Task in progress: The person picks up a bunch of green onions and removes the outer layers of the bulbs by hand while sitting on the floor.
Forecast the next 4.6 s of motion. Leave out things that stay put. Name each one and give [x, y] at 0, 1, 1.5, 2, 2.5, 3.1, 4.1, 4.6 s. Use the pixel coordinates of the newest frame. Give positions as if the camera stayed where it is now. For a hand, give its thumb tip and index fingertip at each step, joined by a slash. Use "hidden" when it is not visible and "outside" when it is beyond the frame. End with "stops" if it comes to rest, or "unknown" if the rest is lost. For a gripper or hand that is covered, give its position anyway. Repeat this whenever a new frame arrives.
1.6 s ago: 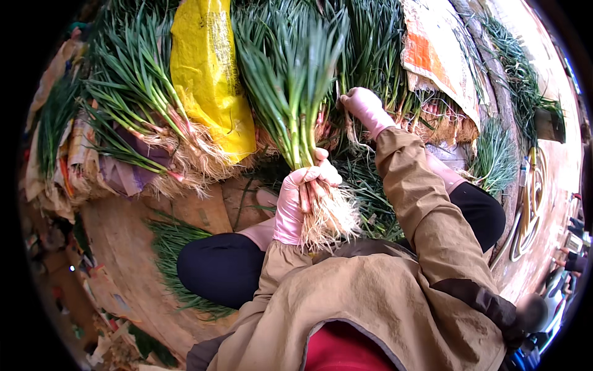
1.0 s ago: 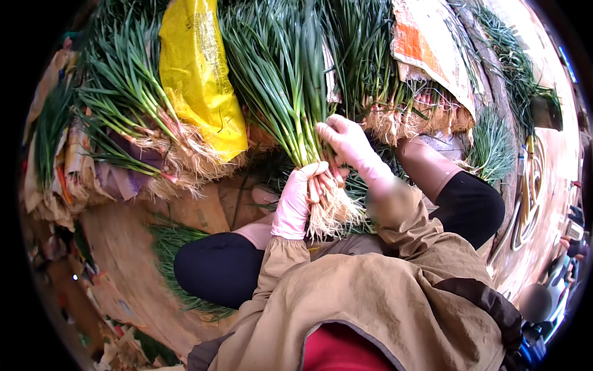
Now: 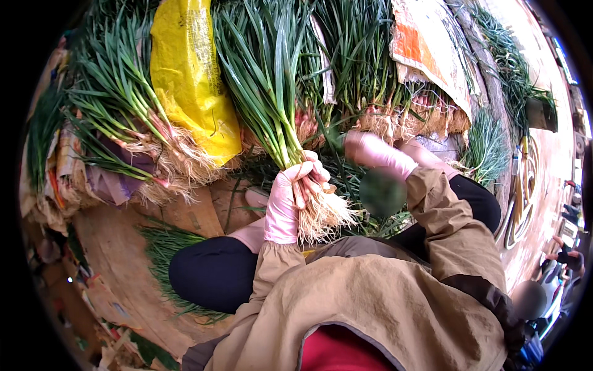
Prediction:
bunch of green onions: [280, 130] [296, 132] [293, 133] [294, 133] [296, 135] [287, 125] [297, 129] [295, 122]
single green onion: [324, 125] [330, 117] [333, 122] [322, 116] [339, 125] hidden hidden hidden
single green onion: hidden hidden hidden hidden hidden [363, 83] [334, 107] [325, 106]
left hand: [314, 163]/[320, 155] [325, 165]/[331, 161] [323, 167]/[331, 165] [322, 167]/[329, 165] [325, 168]/[332, 163] [318, 167]/[322, 149] [328, 161]/[332, 153] [315, 167]/[322, 152]
right hand: [357, 151]/[355, 149] [335, 139]/[331, 145] [343, 126]/[332, 145] [323, 130]/[323, 137] [349, 108]/[345, 113] [357, 105]/[364, 107] [332, 120]/[327, 123] [331, 166]/[334, 164]

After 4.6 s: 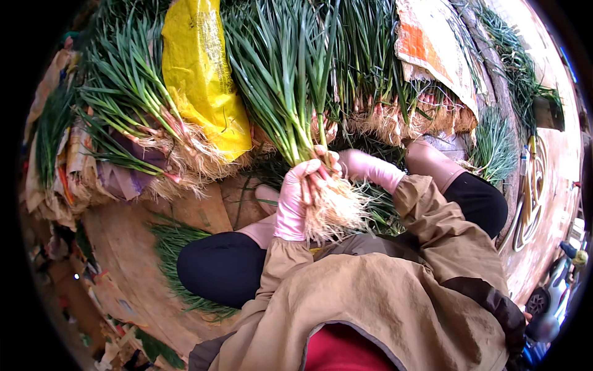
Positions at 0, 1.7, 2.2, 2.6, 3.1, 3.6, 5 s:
single green onion: hidden hidden [350, 81] [323, 113] [315, 116] hidden hidden
left hand: [314, 166]/[320, 152] [321, 163]/[323, 153] [311, 159]/[315, 151] [315, 163]/[322, 158] [316, 163]/[328, 156] [316, 168]/[324, 150] [315, 165]/[325, 164]
right hand: [332, 166]/[335, 164] [474, 121]/[474, 117] [344, 99]/[350, 103] [319, 143]/[318, 141] [317, 121]/[316, 129] [341, 161]/[346, 162] [350, 173]/[358, 176]

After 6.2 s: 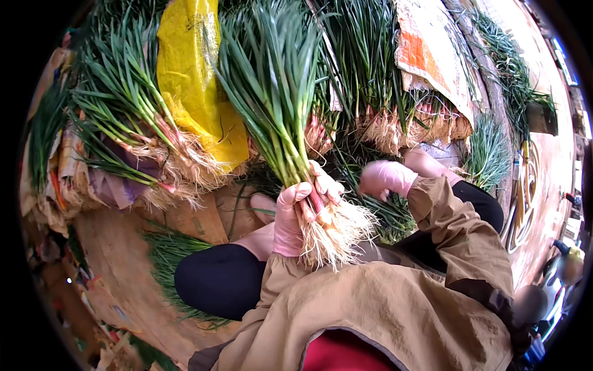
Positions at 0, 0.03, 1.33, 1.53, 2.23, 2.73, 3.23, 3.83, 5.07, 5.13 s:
bunch of green onions: [284, 141] [280, 143] [298, 141] [294, 139] [304, 137] [306, 136] [300, 129] [303, 137] [308, 135] [302, 136]
single green onion: hidden hidden [357, 90] [356, 69] [335, 124] hidden hidden hidden hidden hidden
single green onion: hidden hidden hidden hidden hidden hidden [373, 76] [335, 117] [349, 120] [344, 120]
left hand: [306, 188]/[317, 172] [308, 185]/[317, 169] [313, 178]/[333, 160] [312, 177]/[326, 162] [322, 175]/[332, 168] [330, 180]/[342, 171] [319, 179]/[329, 159] [327, 172]/[333, 158] stops
right hand: [341, 142]/[342, 148] [345, 132]/[347, 138] [354, 112]/[361, 115] [359, 79]/[359, 82] [351, 186]/[353, 188] [322, 131]/[320, 142] [368, 85]/[377, 92] [341, 126]/[340, 130] [363, 111]/[362, 116] [373, 107]/[368, 115]

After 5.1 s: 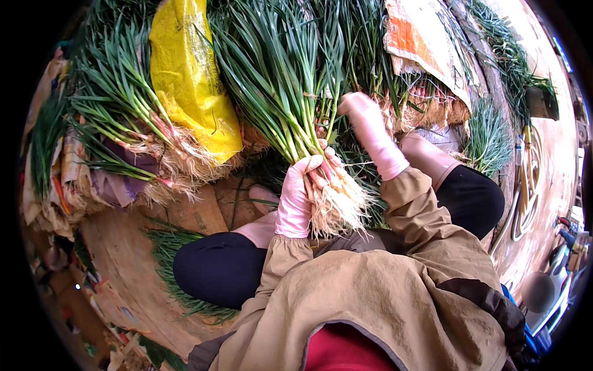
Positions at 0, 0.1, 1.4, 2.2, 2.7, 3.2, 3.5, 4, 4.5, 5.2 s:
bunch of green onions: [295, 124] [289, 126] [275, 128] [288, 126] [280, 125] [281, 127] [291, 126] [290, 125] [281, 117] [293, 123]
single green onion: hidden hidden [330, 83] [313, 111] hidden hidden hidden hidden hidden hidden
single green onion: hidden hidden hidden hidden hidden [336, 87] [325, 110] hidden hidden hidden
single green onion: hidden hidden hidden hidden hidden hidden hidden hidden [357, 72] [319, 113]
left hand: [313, 160]/[319, 143] [312, 160]/[319, 143] [292, 164]/[300, 149] [308, 156]/[321, 153] [298, 158]/[309, 146] [301, 161]/[315, 145] [308, 158]/[321, 147] [310, 160]/[326, 150] [300, 161]/[311, 142] [316, 158]/[325, 146]
right hand: [350, 98]/[350, 104] [360, 94]/[356, 102] [323, 99]/[328, 103] [320, 109]/[314, 120] [344, 171]/[346, 168] [326, 92]/[329, 95] [323, 124]/[317, 131] [316, 107]/[314, 118] [352, 88]/[362, 90] [324, 128]/[324, 133]

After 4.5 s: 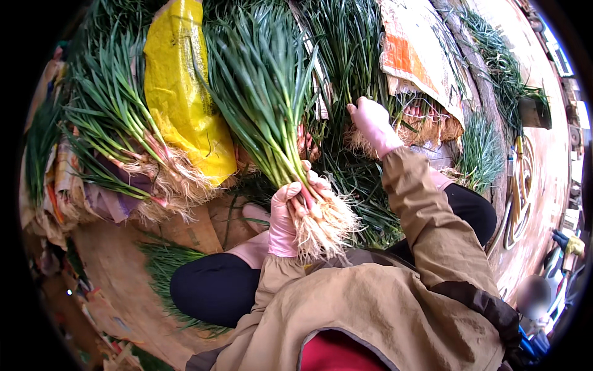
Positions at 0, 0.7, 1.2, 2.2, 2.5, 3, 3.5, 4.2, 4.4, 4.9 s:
bunch of green onions: [276, 141] [288, 146] [296, 147] [292, 152] [285, 147] [289, 153] [272, 153] [295, 148] [289, 149] [294, 148]
single green onion: [352, 91] [314, 135] [320, 135] hidden hidden hidden hidden hidden hidden hidden
single green onion: hidden hidden hidden hidden [355, 99] [318, 134] [323, 133] [329, 133] [324, 133] [330, 132]
left hand: [295, 186]/[306, 166] [310, 181]/[320, 169] [315, 186]/[327, 177] [312, 194]/[325, 173] [305, 190]/[314, 165] [315, 185]/[327, 170] [282, 200]/[300, 174] [313, 180]/[324, 171] [308, 183]/[319, 167] [305, 183]/[323, 167]
right hand: [347, 107]/[357, 109] [318, 150]/[318, 154] [319, 132]/[318, 139] [361, 143]/[366, 140] [350, 113]/[357, 118] [321, 142]/[318, 151] [339, 145]/[353, 147] [348, 135]/[353, 139] [356, 177]/[363, 171] [332, 138]/[317, 151]

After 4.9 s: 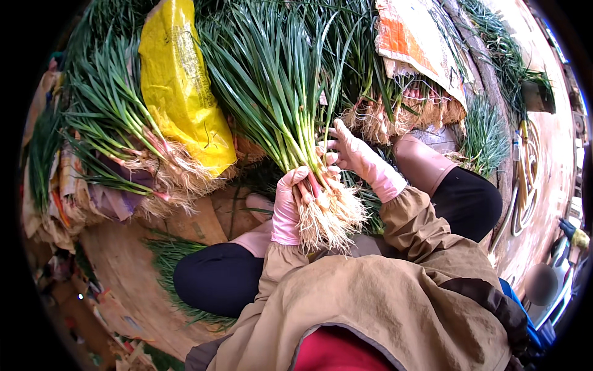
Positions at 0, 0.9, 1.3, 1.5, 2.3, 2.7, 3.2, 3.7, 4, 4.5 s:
single green onion: hidden hidden [371, 82] [366, 82] [367, 81] [371, 80] [349, 103] hidden hidden hidden
single green onion: hidden hidden hidden hidden hidden hidden hidden [366, 77] [329, 117] [332, 111]
left hand: [304, 168]/[323, 152] [308, 167]/[331, 158] [308, 174]/[333, 157] [296, 173]/[316, 156] [303, 169]/[324, 152] [300, 168]/[323, 151] [311, 169]/[322, 155] [311, 167]/[320, 140] [309, 166]/[324, 156] [313, 165]/[325, 154]
right hand: [332, 123]/[318, 137] [330, 137]/[329, 147] [363, 88]/[375, 98] [374, 84]/[371, 90] [379, 155]/[380, 153] [356, 89]/[357, 99] [339, 115]/[329, 116] [352, 90]/[358, 97] [320, 135]/[316, 133] [335, 118]/[325, 121]

